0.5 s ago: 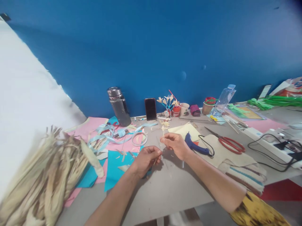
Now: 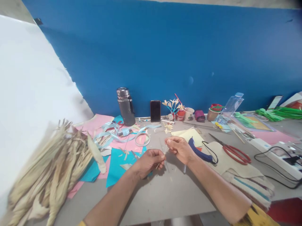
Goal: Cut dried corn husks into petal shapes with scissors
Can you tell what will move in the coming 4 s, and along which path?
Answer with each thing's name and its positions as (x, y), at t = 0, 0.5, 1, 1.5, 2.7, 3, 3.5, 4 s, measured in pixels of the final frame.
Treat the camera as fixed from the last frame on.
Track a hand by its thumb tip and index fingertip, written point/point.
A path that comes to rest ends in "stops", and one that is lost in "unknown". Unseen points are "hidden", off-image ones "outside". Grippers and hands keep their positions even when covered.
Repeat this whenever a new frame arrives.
thin wire stem: (164, 158) (164, 156) (161, 154) (159, 147) (161, 150) stops
light blue ribbon strip: (176, 151) (178, 144) (172, 148) (169, 148) (168, 151) stops
left hand: (168, 156)/(164, 160) (164, 153)/(160, 155) (161, 150)/(159, 153) (159, 147)/(159, 146) (159, 149)/(160, 149) (159, 148)/(161, 150) (161, 149)/(161, 150) (158, 148)/(159, 150)
right hand: (168, 141)/(168, 144) (171, 137)/(171, 138) (167, 145)/(162, 142) (164, 145)/(163, 145) (160, 151)/(162, 150) stops

